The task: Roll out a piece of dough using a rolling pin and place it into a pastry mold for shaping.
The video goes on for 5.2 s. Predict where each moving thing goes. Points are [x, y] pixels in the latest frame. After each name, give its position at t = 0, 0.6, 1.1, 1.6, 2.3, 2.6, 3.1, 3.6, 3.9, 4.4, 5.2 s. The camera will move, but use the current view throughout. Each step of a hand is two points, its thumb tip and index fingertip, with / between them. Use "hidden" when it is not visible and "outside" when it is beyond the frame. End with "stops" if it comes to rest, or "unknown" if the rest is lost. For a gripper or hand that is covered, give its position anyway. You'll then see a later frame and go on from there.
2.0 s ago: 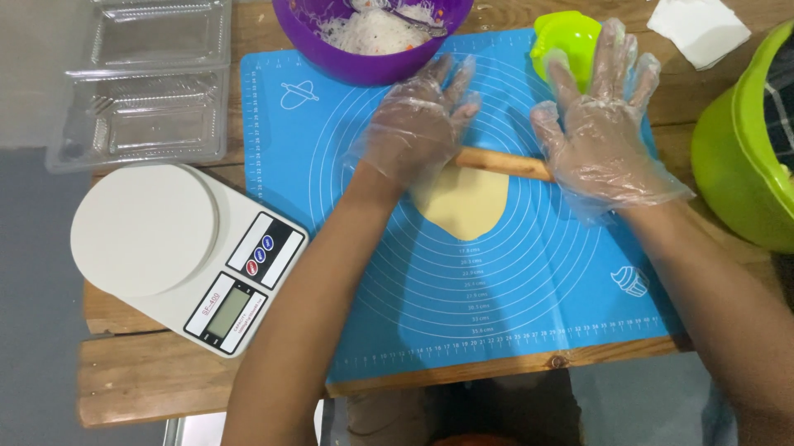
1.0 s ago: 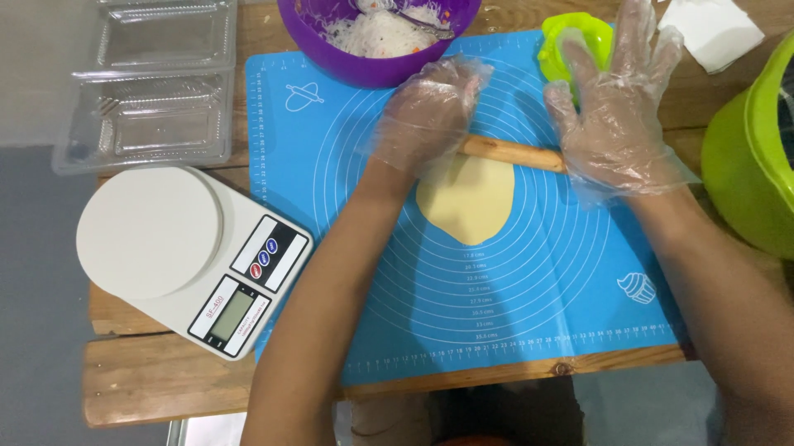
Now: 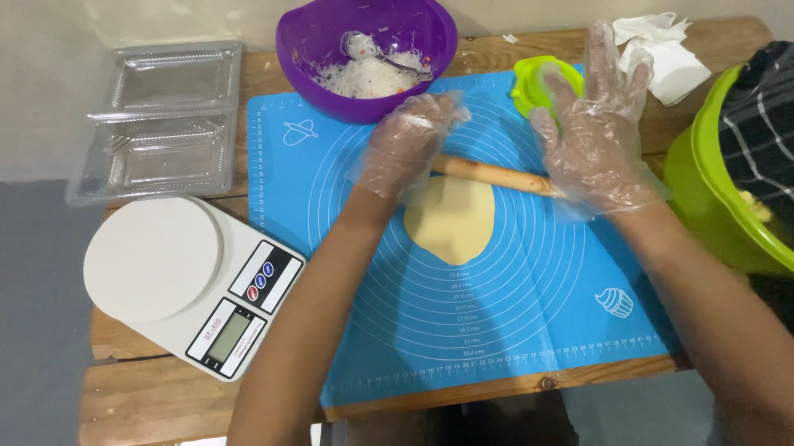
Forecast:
wooden rolling pin: [496, 176] [507, 159] [540, 167] [548, 174] [541, 168] [541, 170] [477, 204] [475, 205] [466, 221] [450, 237] [433, 268]
flat piece of yellow dough: [450, 219] [450, 219] [449, 217] [454, 220] [437, 217] [427, 224] stops
left hand: [459, 120]/[458, 98] [440, 150]/[429, 148] [474, 171]/[465, 162] [454, 175]/[461, 178] [416, 198]/[411, 186] [427, 253]/[442, 203] [453, 167]/[444, 152] [465, 166]/[484, 127] [463, 157]/[462, 109] [444, 174]/[444, 124] [422, 232]/[418, 178]
right hand: [542, 109]/[539, 68] [509, 174]/[510, 163] [557, 182]/[553, 171] [496, 236]/[496, 184] [525, 175]/[520, 156] [560, 189]/[558, 155] [495, 213]/[484, 189] [500, 207]/[499, 169] [487, 244]/[483, 190] [476, 277]/[472, 220] [462, 308]/[451, 268]

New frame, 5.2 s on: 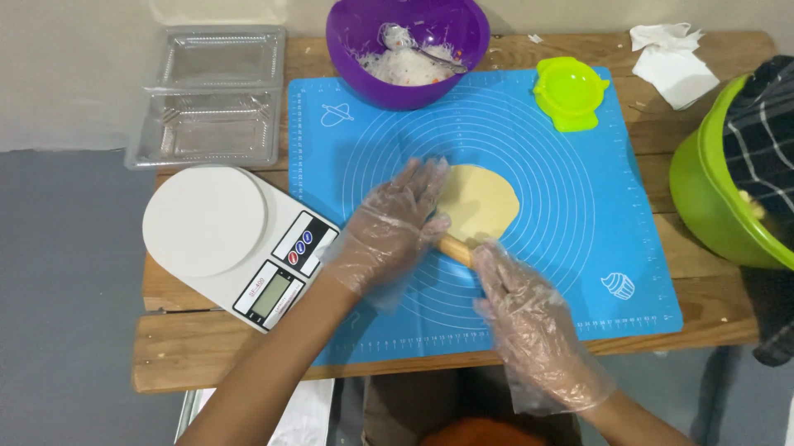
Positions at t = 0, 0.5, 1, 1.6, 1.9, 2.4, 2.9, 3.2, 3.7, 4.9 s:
wooden rolling pin: [462, 253] [503, 262] [492, 248] [485, 231] [485, 223] [494, 254] [497, 273] [502, 261] [506, 237] [520, 254]
left hand: [448, 218]/[446, 165] [466, 264]/[457, 217] [452, 225]/[436, 175] [449, 182]/[434, 144] [455, 177]/[436, 140] [458, 253]/[436, 204] [456, 290]/[456, 256] [478, 271]/[462, 224] [483, 239]/[462, 185] [507, 267]/[494, 208]
right hand: [484, 294]/[479, 253] [539, 268]/[516, 238] [526, 237]/[524, 183] [519, 201]/[516, 150] [519, 192]/[513, 144] [528, 248]/[520, 198] [526, 280]/[520, 239] [539, 272]/[533, 237] [538, 216]/[527, 173] [557, 251]/[546, 211]

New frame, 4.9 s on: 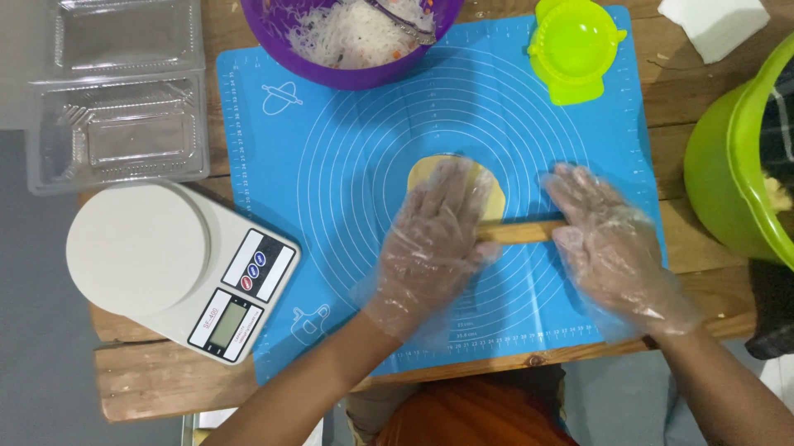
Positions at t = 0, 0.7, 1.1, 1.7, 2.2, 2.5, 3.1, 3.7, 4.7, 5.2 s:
wooden rolling pin: [515, 232] [515, 171] [515, 206] [514, 246] [470, 203] [455, 179] [437, 158] [447, 176] [439, 134] [454, 176]
left hand: [501, 243]/[486, 173] [511, 130]/[489, 61] [499, 185]/[477, 114] [466, 250]/[485, 222] [452, 221]/[411, 160] [417, 171]/[376, 120] [378, 122]/[337, 86] [404, 174]/[361, 122] [332, 87]/[278, 51] [423, 184]/[378, 136]
right hand: [559, 226]/[548, 175] [559, 111]/[566, 54] [549, 197]/[554, 132] [547, 250]/[537, 223] [508, 165]/[511, 97] [483, 106]/[491, 37] [465, 44]/outside [496, 106]/[493, 48] [483, 27]/outside [507, 119]/[507, 60]

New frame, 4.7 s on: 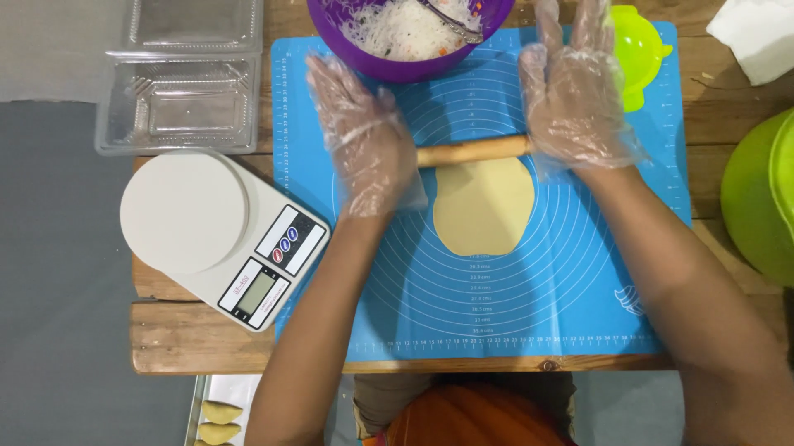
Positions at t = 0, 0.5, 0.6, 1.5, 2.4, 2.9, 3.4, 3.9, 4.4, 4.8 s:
wooden rolling pin: [476, 150] [487, 192] [489, 188] [496, 146] [546, 186] [559, 162] [556, 145] [507, 207] [493, 174] [480, 149]
left hand: [376, 96]/[329, 57] [454, 197]/[416, 146] [455, 212]/[437, 154] [437, 146]/[450, 122] [547, 130]/[548, 73] [513, 54]/[537, 16] [516, 34]/[485, 46] [466, 235]/[462, 190] [460, 184]/[429, 139] [438, 130]/[393, 90]
right hand: [532, 49]/outside [547, 141]/[554, 83] [545, 132]/[556, 75] [537, 165]/[535, 118] [596, 172]/[632, 110] [617, 117]/[665, 62] [584, 168]/[589, 135] [541, 206]/[533, 176] [525, 129]/[544, 53] [508, 57]/outside

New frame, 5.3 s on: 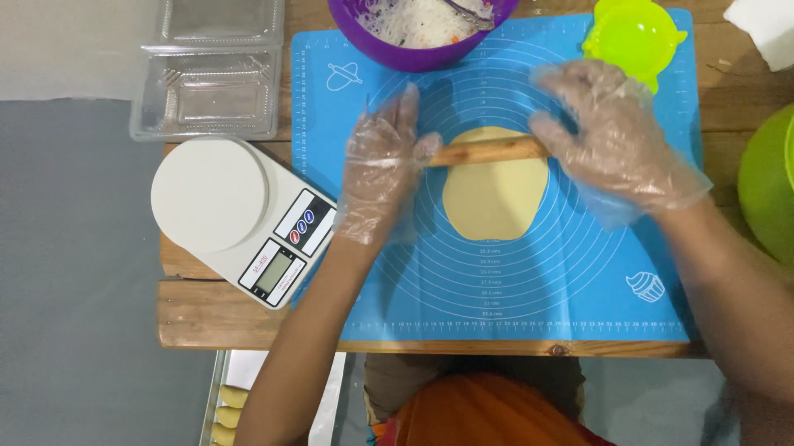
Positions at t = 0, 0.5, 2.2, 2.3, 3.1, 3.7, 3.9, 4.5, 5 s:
wooden rolling pin: [489, 151] [504, 199] [497, 112] [497, 116] [500, 126] [512, 155] [510, 175] [518, 229] [517, 281]
left hand: [442, 136]/[410, 83] [472, 198]/[457, 172] [408, 117]/[369, 84] [432, 136]/[425, 97] [466, 126]/[444, 83] [482, 110]/[455, 67] [476, 152]/[454, 107] [479, 257]/[465, 199] [497, 179]/[481, 145]
right hand: [540, 113]/[538, 74] [547, 201]/[542, 172] [609, 79]/[588, 59] [563, 118]/[551, 94] [556, 126]/[569, 67] [561, 92]/[562, 35] [561, 141]/[558, 86] [568, 230]/[572, 177] [575, 271]/[569, 246]

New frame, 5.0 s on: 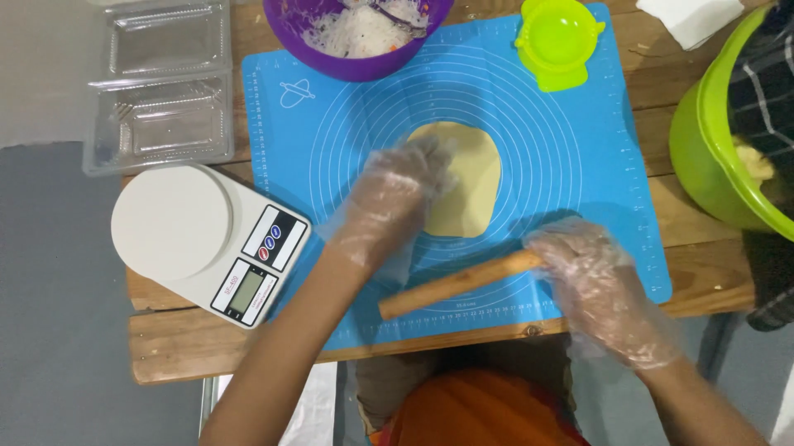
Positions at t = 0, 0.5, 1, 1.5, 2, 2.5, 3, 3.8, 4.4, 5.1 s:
wooden rolling pin: [478, 278] [583, 174] [589, 146] [589, 146] [589, 146] [589, 146] [589, 146] [581, 140] [572, 155] [440, 196]
flat piece of yellow dough: [455, 180] [440, 190] [446, 193] [439, 187] [439, 135] [443, 179] [445, 180] [441, 186] stops
left hand: [448, 181]/[428, 151] [475, 139]/[472, 126] [415, 198]/[462, 145] [418, 155]/[411, 148] [407, 164]/[412, 177] [409, 192]/[392, 169] [410, 154]/[406, 151] [475, 217]/[483, 161] [414, 225]/[409, 169] [417, 226]/[399, 171]
right hand: [535, 261]/[526, 238] [632, 233]/[636, 199] [547, 211]/[571, 163] [475, 202]/[469, 196] [484, 182]/[468, 164] [495, 222]/[487, 215] [454, 140]/[451, 125] [554, 154]/[563, 116] [591, 189]/[598, 153] [502, 183]/[489, 137]

